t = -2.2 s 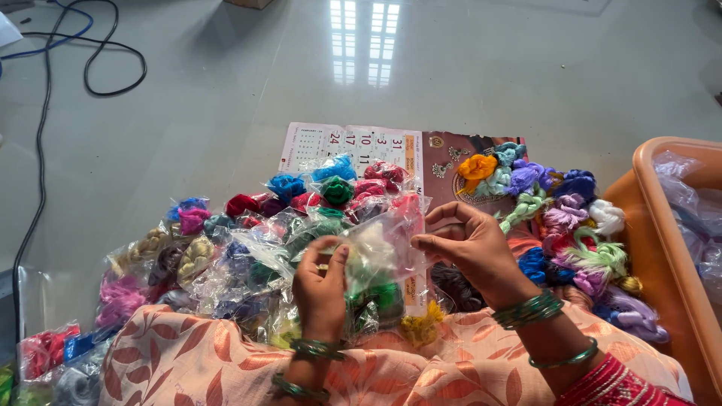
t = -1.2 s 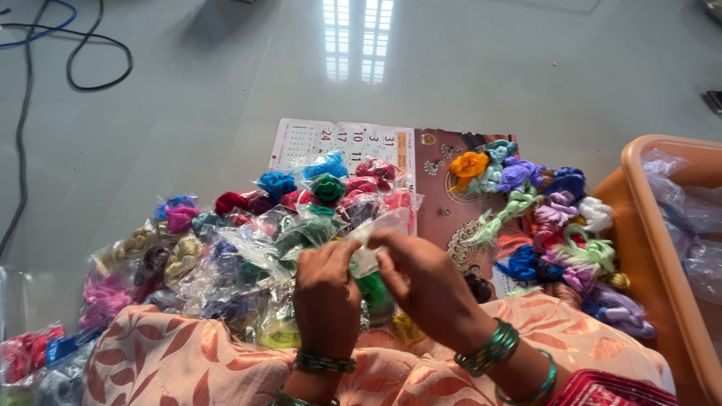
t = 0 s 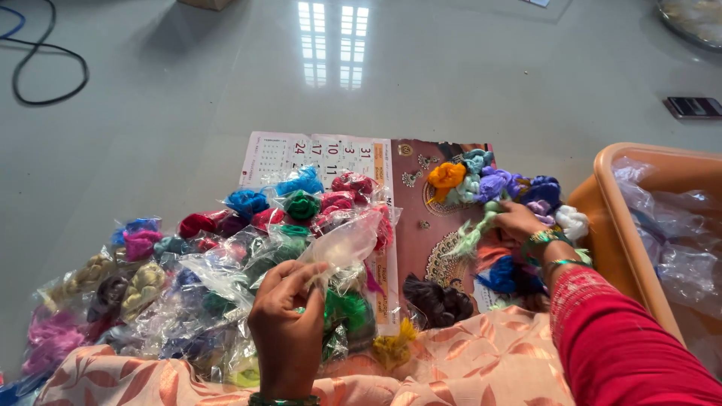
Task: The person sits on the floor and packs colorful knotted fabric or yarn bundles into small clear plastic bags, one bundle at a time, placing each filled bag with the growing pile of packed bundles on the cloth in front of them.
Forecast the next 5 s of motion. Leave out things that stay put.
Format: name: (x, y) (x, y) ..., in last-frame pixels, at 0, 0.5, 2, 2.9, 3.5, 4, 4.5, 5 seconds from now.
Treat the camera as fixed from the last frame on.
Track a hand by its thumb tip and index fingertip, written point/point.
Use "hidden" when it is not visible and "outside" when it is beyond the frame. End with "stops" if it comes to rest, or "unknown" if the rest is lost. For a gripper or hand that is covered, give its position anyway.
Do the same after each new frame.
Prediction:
light green yarn bundle: (478, 229) (445, 250) (364, 297) (361, 293) (346, 286) (324, 278) (328, 298) (244, 271)
small clear plastic bag: (344, 242) (326, 233) (338, 267) (345, 271) (345, 274) (329, 276) (326, 298) (245, 273)
left hand: (320, 288)/(322, 266) (330, 279)/(313, 269) (362, 309)/(342, 274) (355, 311)/(342, 261) (358, 309)/(343, 269) (340, 305)/(327, 258) (316, 307)/(319, 278) (208, 299)/(214, 275)
right hand: (495, 219)/(490, 209) (439, 263)/(448, 217) (368, 308)/(350, 290) (378, 315)/(372, 278) (349, 346)/(364, 278) (408, 278)/(413, 236) (429, 268)/(428, 236) (430, 253)/(426, 231)

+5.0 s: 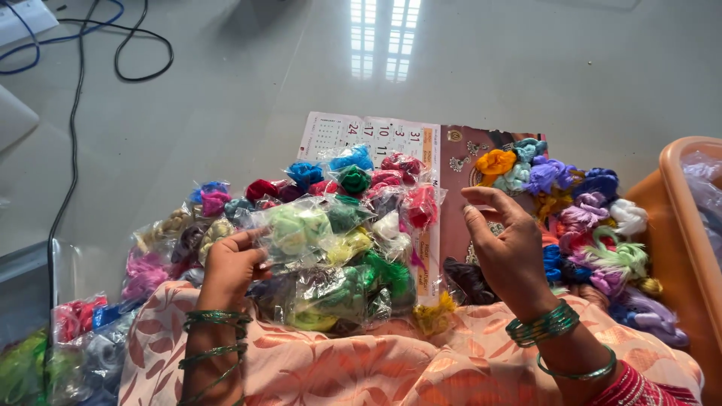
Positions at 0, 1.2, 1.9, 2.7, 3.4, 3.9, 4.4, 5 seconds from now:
light green yarn bundle: (296, 229) (243, 182) (249, 184) stops
small clear plastic bag: (296, 231) (243, 182) (249, 184) stops
small clear plastic bag: hidden hidden hidden hidden (441, 229) (418, 231) (404, 282) (402, 292)
small clear plastic bag: hidden hidden hidden hidden (477, 222) (565, 269) stops
left hand: (264, 251)/(269, 231) (235, 205)/(252, 195) (329, 219)/(340, 201) (406, 271)/(415, 261) (428, 263)/(441, 248) (381, 244)/(396, 242) (397, 263)/(394, 267) (397, 262)/(396, 267)
right hand: (468, 212)/(465, 193) (485, 204)/(477, 198) outside (716, 363)/(719, 352) (492, 233)/(477, 210) (462, 235)/(460, 221) (416, 282)/(400, 258) (411, 278)/(408, 256)

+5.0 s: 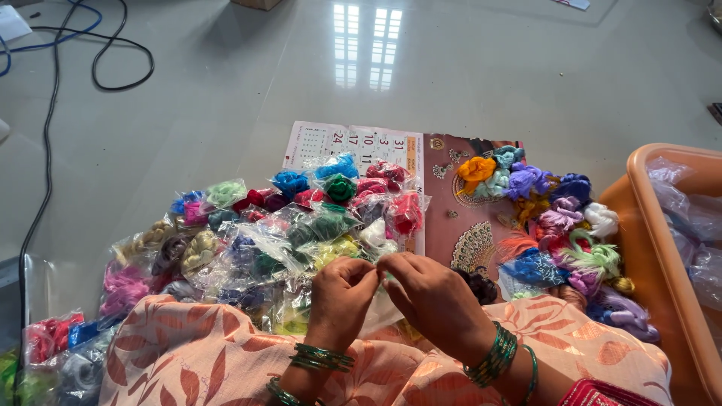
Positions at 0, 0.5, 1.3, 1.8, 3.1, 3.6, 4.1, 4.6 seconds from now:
orange yarn bundle: (475, 170) (475, 170) (475, 170) (475, 170) (438, 216) (413, 279) (398, 273) (383, 269)
small clear plastic bag: (380, 299) (370, 284) (387, 259) (369, 258) (371, 261) (384, 267) (382, 271) (377, 268)
left hand: (376, 270)/(375, 274) (359, 259)/(363, 263) (392, 280)/(377, 225) (389, 279)/(362, 228) (391, 282)/(358, 229) (400, 287)/(379, 234) (406, 287)/(375, 232) (401, 278)/(354, 225)
right hand: (388, 285)/(384, 263) (382, 308)/(376, 292) (392, 283)/(380, 249) (483, 196)/(490, 179) (449, 218)/(446, 193) (411, 267)/(404, 264) (394, 272)/(401, 249) (392, 290)/(381, 262)

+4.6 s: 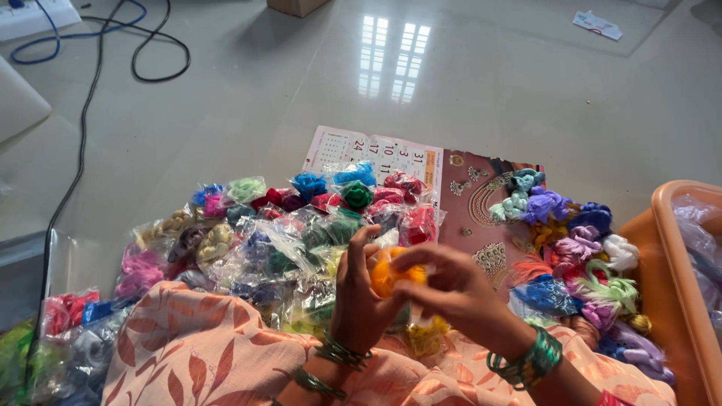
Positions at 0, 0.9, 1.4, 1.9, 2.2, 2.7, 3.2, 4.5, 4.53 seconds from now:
orange yarn bundle: (395, 273) (396, 283) (431, 234) (423, 247) (412, 248) (399, 289) (402, 308) (401, 290) (397, 286)
small clear plastic bag: (390, 271) (395, 281) (427, 249) (423, 252) (412, 253) (406, 293) (404, 306) (401, 288) (397, 283)
left hand: (413, 283)/(372, 226) (403, 288)/(386, 232) (380, 259)/(363, 221) (363, 257)/(371, 237) (396, 284)/(379, 230) (403, 292)/(411, 283) (394, 269)/(410, 271) (393, 278)/(390, 275) (388, 274)/(386, 272)
right hand: (404, 293)/(395, 265) (376, 316)/(390, 321) (430, 266)/(428, 254) (433, 258)/(431, 248) (424, 266)/(422, 254) (414, 296)/(408, 257) (402, 332)/(403, 302) (417, 287)/(407, 274) (420, 282)/(410, 264)

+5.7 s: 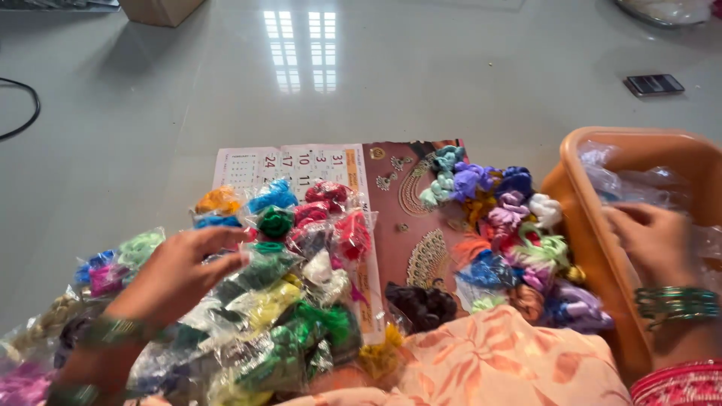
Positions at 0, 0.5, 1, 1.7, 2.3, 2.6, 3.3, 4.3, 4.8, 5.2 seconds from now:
small clear plastic bag: hidden hidden (628, 171) (319, 304) (339, 297) (341, 298) (341, 301) (344, 306) (333, 302) (331, 304)
small clear plastic bag: hidden hidden hidden (324, 361) (366, 374) stops
left hand: (249, 254)/(247, 238) (369, 355)/(374, 337) (361, 344)/(370, 326) (328, 319)/(328, 316) (308, 310)/(326, 316) (306, 313)/(322, 320) (314, 312)/(326, 325) (366, 358)/(335, 314) (333, 330)/(315, 315) (342, 328)/(318, 311)
right hand: (603, 215)/(602, 214) (638, 249)/(703, 241) (639, 200)/(639, 183) (355, 313)/(344, 273) (387, 280)/(367, 281) (386, 289)/(367, 275) (388, 280)/(366, 287) (357, 318)/(361, 286) (344, 333)/(341, 288) (340, 346)/(334, 287)

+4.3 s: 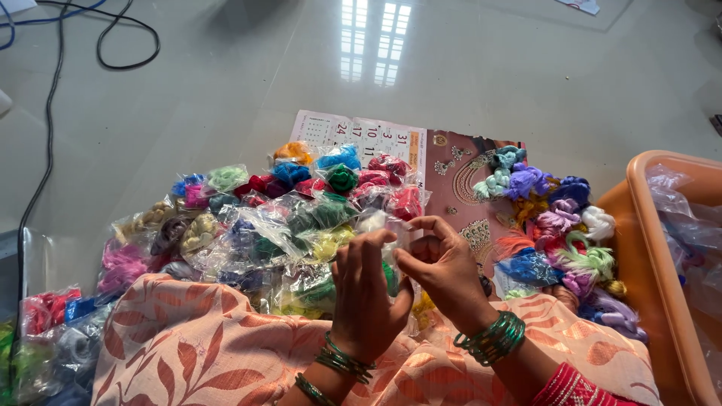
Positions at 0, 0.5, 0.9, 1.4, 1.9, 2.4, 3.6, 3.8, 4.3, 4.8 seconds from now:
dark brown yarn bundle: (483, 286) (483, 286) (483, 286) (483, 286) (483, 286) (483, 286) (427, 223) (425, 227) (418, 261) (405, 274)
small clear plastic bag: (391, 237) (382, 235) (381, 233) (386, 230) (385, 232) (379, 238) (370, 242) stops
left hand: (404, 278)/(388, 233) (378, 256)/(366, 241) (386, 255)/(369, 239) (376, 261)/(384, 249) (376, 261)/(385, 236) (358, 248)/(366, 225) (358, 257)/(360, 230) (357, 261)/(361, 236) (352, 256)/(361, 231) (360, 264)/(370, 236)
right hand: (398, 252)/(405, 230) (386, 261)/(389, 227) (383, 266)/(387, 220) (400, 245)/(404, 225) (403, 242)/(400, 231) (480, 262)/(492, 267) (429, 238)/(443, 198) (428, 238)/(434, 209) (449, 237)/(429, 243) (428, 227)/(408, 232)

